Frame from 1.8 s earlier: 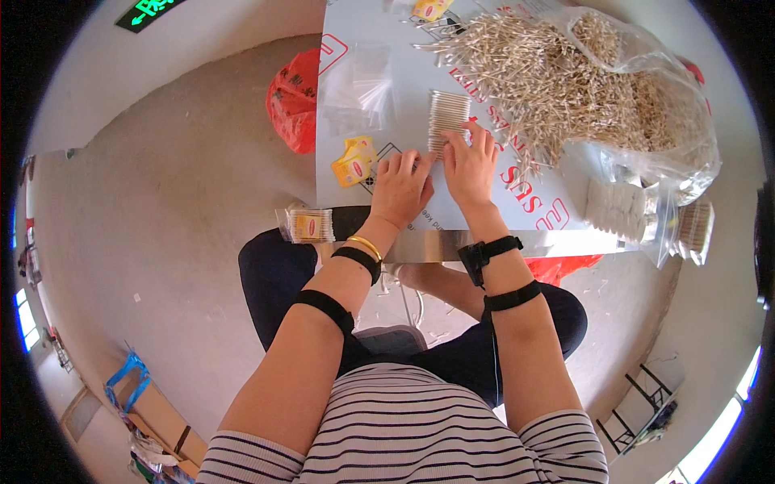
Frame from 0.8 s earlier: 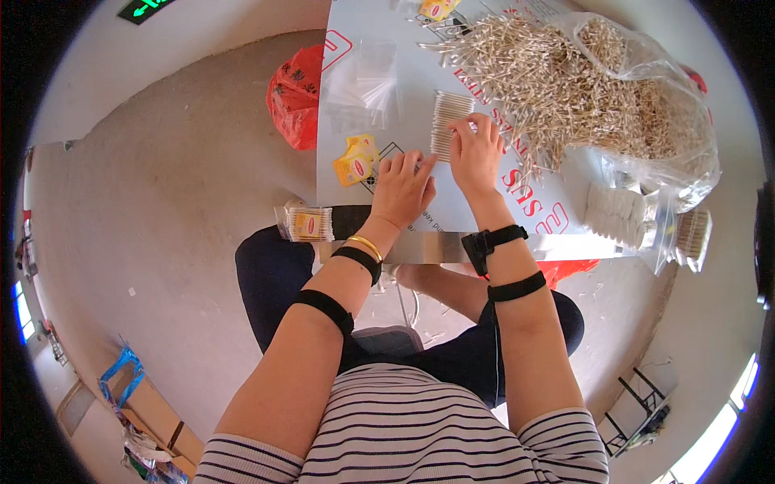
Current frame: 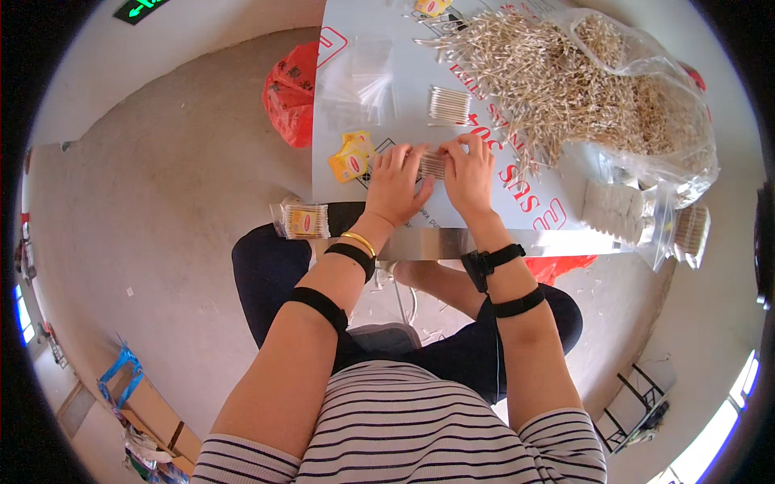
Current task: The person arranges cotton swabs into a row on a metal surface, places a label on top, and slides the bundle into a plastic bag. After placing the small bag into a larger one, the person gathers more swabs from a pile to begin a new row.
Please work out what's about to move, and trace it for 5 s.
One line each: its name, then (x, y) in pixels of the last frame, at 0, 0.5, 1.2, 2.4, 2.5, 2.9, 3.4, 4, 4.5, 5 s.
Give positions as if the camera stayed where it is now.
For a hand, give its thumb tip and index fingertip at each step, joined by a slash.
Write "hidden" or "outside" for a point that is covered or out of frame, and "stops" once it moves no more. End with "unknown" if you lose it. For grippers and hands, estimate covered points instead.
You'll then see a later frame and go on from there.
row of cotton swabs: (432, 165) (440, 168) (438, 166) (428, 164) (425, 163) (404, 183) hidden hidden hidden (335, 214)
left hand: (426, 177)/(426, 143) (427, 181)/(436, 153) (431, 176)/(433, 140) (437, 191)/(415, 140) (434, 188)/(412, 139) (278, 205)/(262, 184) (294, 187)/(301, 196) (290, 187)/(308, 200) (288, 188)/(301, 199) (289, 188)/(304, 206)
right hand: (449, 158)/(444, 149) (464, 181)/(465, 155) (432, 183)/(456, 151) (424, 180)/(448, 146) (421, 180)/(445, 145) (394, 201)/(415, 160) unknown

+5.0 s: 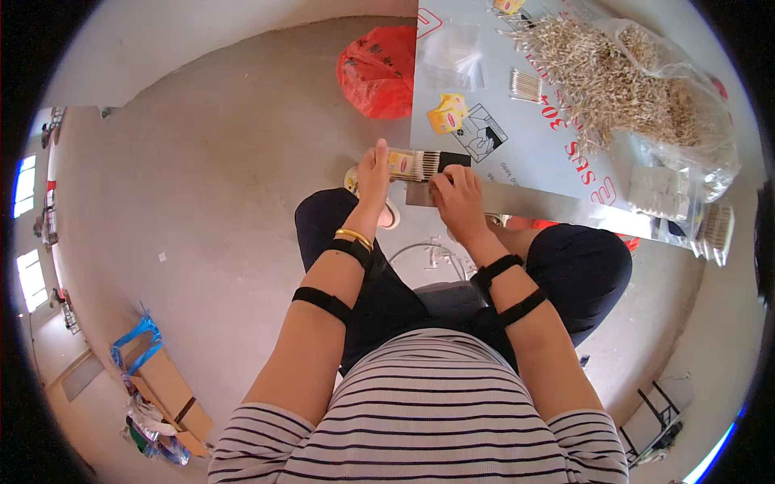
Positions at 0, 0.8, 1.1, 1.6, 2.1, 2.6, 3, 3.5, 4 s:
small swab packet with yellow label: (398, 163) (403, 163) (400, 164) (400, 167) (409, 166) (404, 167) (360, 175) (438, 181) (486, 182)
left hand: (380, 140)/(388, 161) (388, 143)/(385, 162) (370, 145)/(383, 159) (374, 145)/(379, 150) (395, 168)/(401, 150) (397, 167)/(399, 156) (369, 183)/(358, 157) (445, 183)/(432, 148) (491, 186)/(475, 140)
right hand: (435, 194)/(436, 180) (433, 180)/(438, 174) (434, 183)/(451, 146) (412, 182)/(434, 145) (422, 172)/(420, 157) (403, 169)/(394, 157) (378, 179)/(365, 166) (464, 193)/(453, 176) (498, 198)/(506, 182)

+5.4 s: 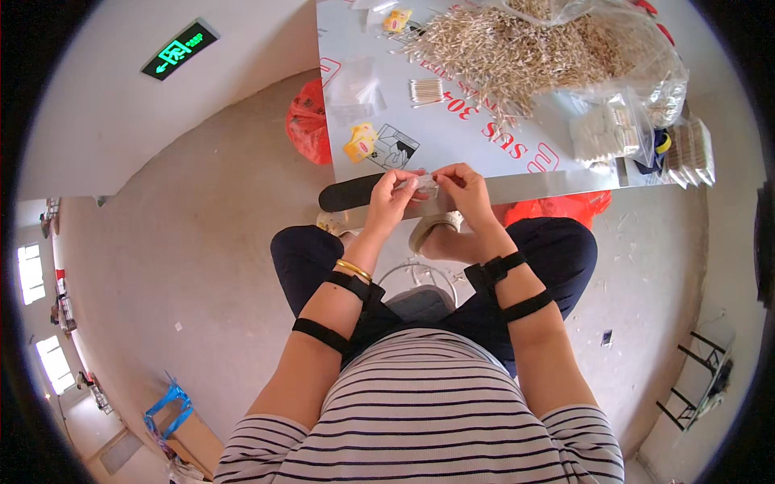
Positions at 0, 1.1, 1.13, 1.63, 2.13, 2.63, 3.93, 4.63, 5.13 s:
small swab packet with yellow label: (420, 186) (416, 196) (416, 196) (418, 195) (420, 199) (418, 199) (411, 193) (411, 243) (313, 239)
left hand: (417, 183)/(414, 175) (413, 204)/(416, 189) (413, 204)/(416, 189) (417, 202)/(416, 185) (412, 200)/(411, 197) (408, 192)/(406, 194) (421, 202)/(415, 179) (421, 258)/(413, 232) (330, 212)/(342, 245)
right hand: (436, 177)/(434, 175) (432, 201)/(426, 188) (431, 201)/(426, 188) (430, 203)/(426, 187) (435, 199)/(434, 193) (431, 194)/(433, 192) (426, 188)/(427, 190) (457, 245)/(455, 241) (417, 240)/(416, 235)

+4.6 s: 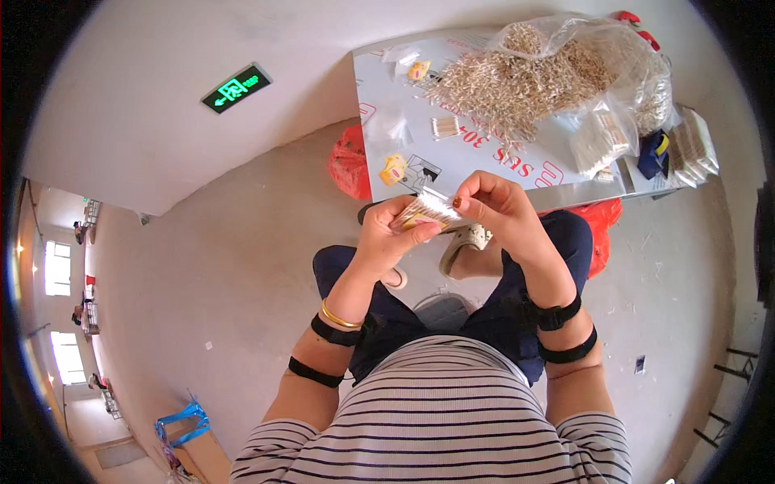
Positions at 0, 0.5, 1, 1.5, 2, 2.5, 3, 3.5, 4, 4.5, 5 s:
small swab packet with yellow label: (425, 212) (354, 202) (384, 220) (383, 217) (391, 210) (475, 141) (585, 202) (613, 192) (596, 182) (627, 171) (611, 149)
small swab packet with yellow label: (604, 175) (604, 175) (604, 175) (604, 175) (604, 175) (604, 175) (604, 175) (604, 175) (594, 181) (634, 179) (645, 170)
left hand: (434, 227)/(429, 210) (367, 184)/(374, 207) (361, 178)/(386, 217) (346, 180)/(374, 208) (355, 191)/(383, 205) (362, 218)/(378, 224) (405, 224)/(411, 230) (417, 226)/(421, 231) (416, 217)/(421, 222) (527, 158)/(526, 155) (607, 161)/(601, 144)
right hand: (457, 205)/(456, 205) (427, 202)/(427, 200) (424, 205)/(420, 200) (418, 209)/(416, 209) (391, 230)/(396, 217) (495, 147)/(484, 149) (593, 212)/(586, 208) (611, 197)/(610, 197) (590, 177)/(601, 180) (631, 185)/(627, 179) (623, 170)/(627, 158)

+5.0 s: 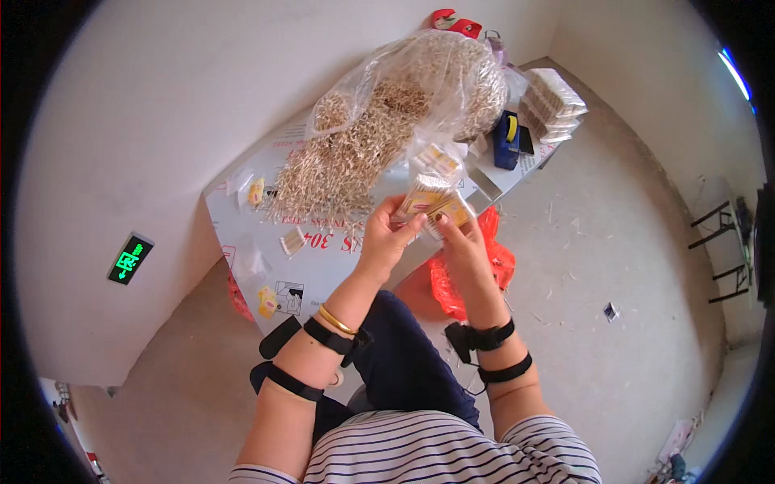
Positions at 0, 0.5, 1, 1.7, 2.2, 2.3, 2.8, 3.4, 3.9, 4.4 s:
small swab packet with yellow label: (425, 198) (434, 213) (433, 207) (443, 204) (447, 138) (445, 141) (436, 154) (441, 157) (441, 155) hidden
small swab packet with yellow label: (452, 215) (441, 244) (441, 238) (443, 231) (447, 148) (446, 149) hidden hidden hidden hidden
large clear bag of swab packets: (435, 161) (435, 161) (435, 161) (435, 161) (436, 158) (434, 159) (430, 162) (427, 166) (433, 178) (433, 182)
left hand: (424, 216)/(416, 197) (433, 226)/(434, 218) (432, 214)/(428, 206) (434, 211)/(435, 208) (441, 188)/(445, 164) (445, 192)/(447, 170) (446, 181)/(447, 173) (428, 191)/(429, 180) (398, 230)/(399, 224) (343, 261)/(345, 256)
right hand: (444, 214)/(451, 192) (448, 211)/(453, 201) (438, 206)/(449, 197) (456, 195)/(456, 202) (436, 121)/(453, 113) (433, 125)/(449, 116) (427, 140)/(442, 141) (434, 145)/(452, 143) (426, 157)/(446, 153) (441, 161)/(440, 157)

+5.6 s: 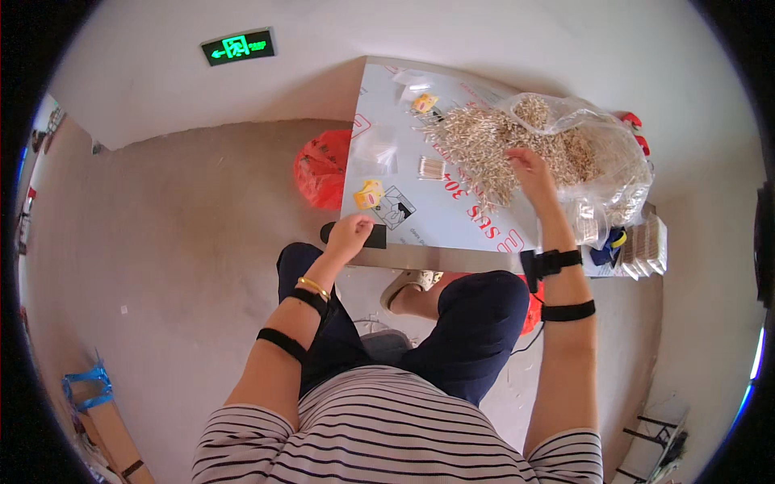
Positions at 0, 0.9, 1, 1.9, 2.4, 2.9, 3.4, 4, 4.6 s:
small empty clear plastic bag: (375, 152) (381, 142) (380, 139) (385, 190) (366, 196) (338, 218) (335, 228) (346, 228) (338, 226)
left hand: (371, 224)/(371, 222) (374, 156)/(377, 156) (374, 154)/(375, 155) (375, 186)/(371, 184) (370, 196)/(362, 195) (342, 211)/(339, 212) (336, 217)/(338, 224) (342, 228)/(327, 229) (326, 224)/(327, 194)
right hand: (511, 160)/(507, 153) (368, 212)/(370, 211) (367, 211)/(369, 210) (395, 195)/(392, 196) (374, 189)/(372, 192) (348, 216)/(355, 215) (341, 228)/(348, 228) (358, 219)/(364, 217) (362, 222)/(357, 219)

